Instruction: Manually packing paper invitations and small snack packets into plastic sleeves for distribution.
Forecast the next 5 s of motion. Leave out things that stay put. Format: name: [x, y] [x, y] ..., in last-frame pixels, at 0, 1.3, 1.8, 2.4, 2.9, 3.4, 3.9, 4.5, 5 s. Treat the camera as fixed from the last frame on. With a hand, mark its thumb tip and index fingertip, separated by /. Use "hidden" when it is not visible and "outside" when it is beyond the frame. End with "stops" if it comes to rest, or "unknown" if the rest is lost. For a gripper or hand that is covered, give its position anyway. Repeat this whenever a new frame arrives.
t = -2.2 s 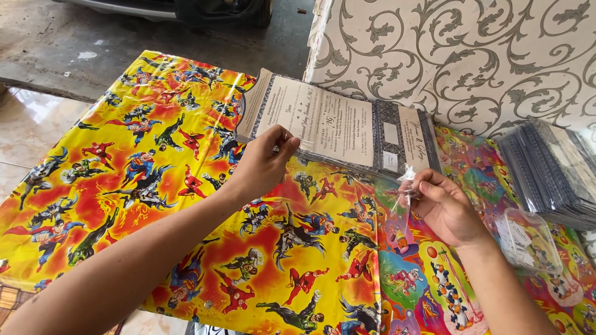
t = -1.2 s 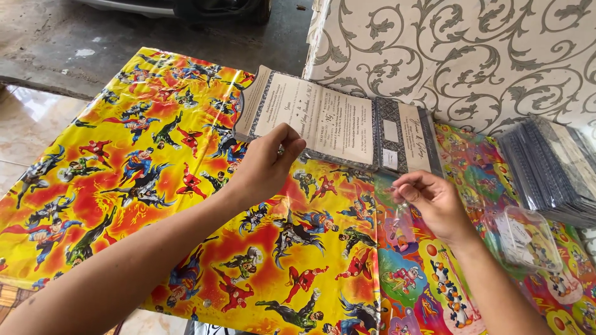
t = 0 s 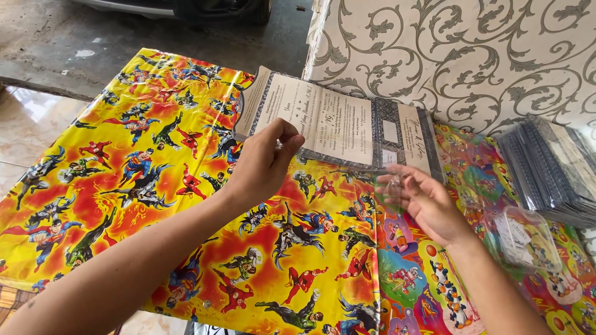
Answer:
clear plastic sleeve: [349, 184] [349, 185] [347, 180] [346, 177] [344, 168] [346, 178] [349, 182] [349, 178] [372, 180]
left hand: [299, 138]/[299, 143] [298, 134]/[298, 138] [290, 129]/[289, 134] [289, 125]/[288, 130] [285, 123]/[283, 132] [291, 136]/[291, 139] [294, 144]/[295, 145] [292, 140]/[293, 141] [303, 150]/[291, 138]
right hand: [404, 178]/[387, 170] [405, 172]/[400, 194] [413, 188]/[404, 167] [411, 178]/[403, 176] [419, 173]/[400, 169] [417, 173]/[410, 172] [418, 173]/[413, 171] [407, 185]/[407, 166] [434, 182]/[431, 160]

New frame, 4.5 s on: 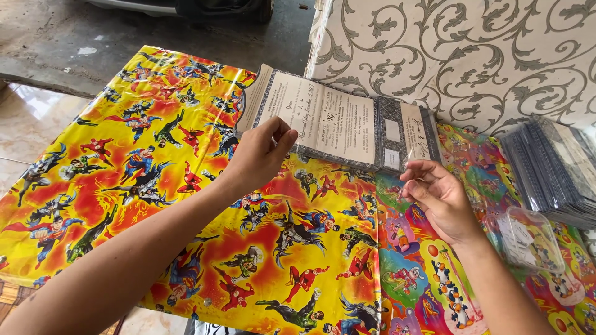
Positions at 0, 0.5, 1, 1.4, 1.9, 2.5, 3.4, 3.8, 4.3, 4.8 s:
clear plastic sleeve: [350, 177] [374, 179] [355, 186] [354, 196] [355, 203] [354, 201] [355, 199] [353, 197] [336, 213] [334, 214]
left hand: [293, 138]/[295, 139] [304, 148]/[292, 136] [341, 241]/[347, 208] [350, 243]/[353, 210] [336, 204]/[322, 179] [332, 209]/[329, 197] [315, 167]/[313, 168] [309, 187]/[311, 180] [312, 197]/[307, 182] [307, 201]/[308, 184]
right hand: [409, 184]/[410, 165] [436, 182]/[434, 159] [439, 253]/[384, 200] [408, 294]/[355, 214] [357, 257]/[353, 197] [351, 261]/[340, 209] [407, 192]/[405, 192] [406, 187]/[419, 169] [343, 252]/[333, 214] [359, 267]/[343, 218]

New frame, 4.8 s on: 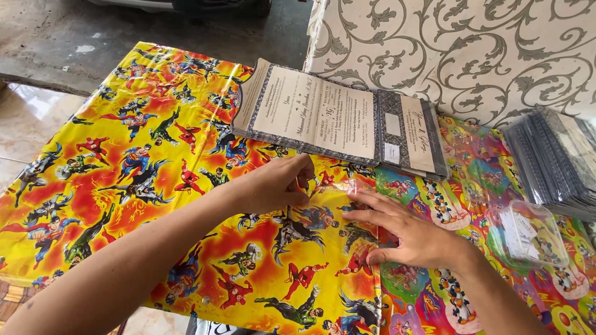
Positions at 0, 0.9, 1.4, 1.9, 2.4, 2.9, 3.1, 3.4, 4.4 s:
left hand: [306, 198]/[307, 181] [327, 221]/[328, 216] [321, 213]/[317, 206] [314, 223]/[314, 196] [316, 236]/[329, 212] [315, 243]/[329, 216] [315, 241]/[328, 213] [310, 224]/[317, 195] [286, 152]/[293, 137]
right hand: [359, 264]/[343, 215] [343, 253]/[347, 226] [356, 269]/[358, 234] [356, 262]/[355, 223] [351, 247]/[341, 194] [352, 219]/[336, 185] [358, 204]/[353, 171] [359, 208]/[357, 182] [349, 240]/[343, 196]

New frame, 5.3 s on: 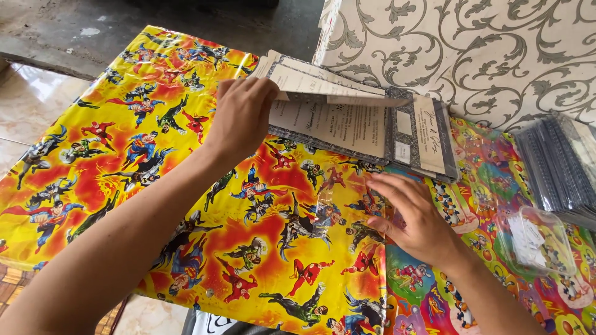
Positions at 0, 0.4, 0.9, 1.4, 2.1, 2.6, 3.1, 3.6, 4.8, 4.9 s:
cream and navy paper invitation: [346, 100] [350, 119] [349, 159] [366, 121] [369, 135] [379, 137] [383, 162] [416, 148] [504, 128] [489, 129]
left hand: [274, 94]/[277, 97] [285, 102]/[289, 104] [289, 145]/[314, 111] [317, 139]/[305, 134] [318, 145]/[302, 106] [333, 172]/[344, 156] [346, 204]/[353, 192] [333, 193]/[334, 178] [331, 211]/[318, 199] [327, 199]/[313, 194]
right hand: [368, 222]/[368, 184] [407, 186]/[451, 144] [409, 182]/[409, 178] [411, 181]/[450, 150] [399, 207]/[399, 202] [418, 197]/[424, 188] [403, 208]/[434, 175] [401, 197]/[403, 200] [437, 185]/[435, 177] [435, 186]/[439, 167]

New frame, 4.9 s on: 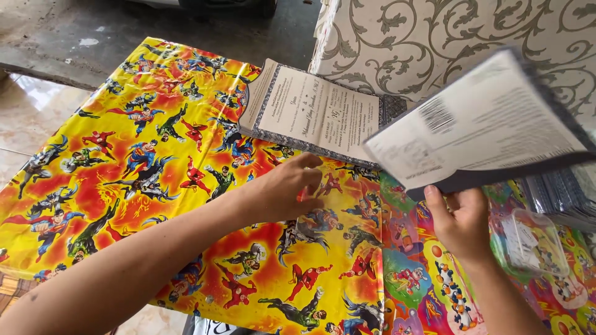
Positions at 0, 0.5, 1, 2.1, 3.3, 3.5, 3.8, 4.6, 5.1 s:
clear plastic sleeve: [335, 205] [329, 198] [330, 200] hidden [336, 181] stops
cream and navy paper invitation: [480, 135] [401, 142] [404, 185] [369, 205] [366, 252] [365, 244] [349, 262] [356, 252] [420, 187]
left hand: [325, 204]/[311, 200] [295, 176]/[300, 160] [300, 174]/[308, 161] [292, 182]/[312, 157] [346, 218]/[337, 225] [341, 212]/[332, 221] [350, 225]/[341, 231] [343, 216]/[335, 221] [331, 196]/[325, 207]
right hand: [430, 190]/[433, 172] [432, 190]/[447, 171] [456, 190]/[497, 183] [430, 197]/[429, 177] [411, 197]/[411, 188] [438, 178]/[441, 171] [367, 234]/[363, 216] [373, 207]/[373, 189] [466, 167]/[468, 166]

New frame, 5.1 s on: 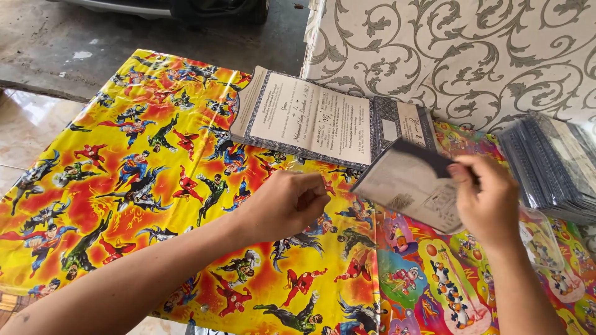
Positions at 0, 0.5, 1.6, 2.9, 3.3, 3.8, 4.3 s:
clear plastic sleeve: [333, 197] [333, 197] [333, 197] hidden [309, 186] [327, 208] [330, 218]
cream and navy paper invitation: [412, 186] [397, 169] [359, 251] [387, 173] [379, 176] [420, 147] [404, 161]
left hand: [322, 199]/[316, 210] [343, 216]/[333, 219] [336, 232]/[307, 242] [330, 199]/[324, 202] [297, 206]/[295, 188] [294, 219]/[317, 208] [306, 233]/[316, 227]
right hand: [456, 164]/[458, 163] [412, 198]/[432, 188] [407, 191]/[410, 184] [396, 206]/[389, 211] [379, 204]/[367, 193] [415, 192]/[408, 181] [389, 195]/[385, 189]

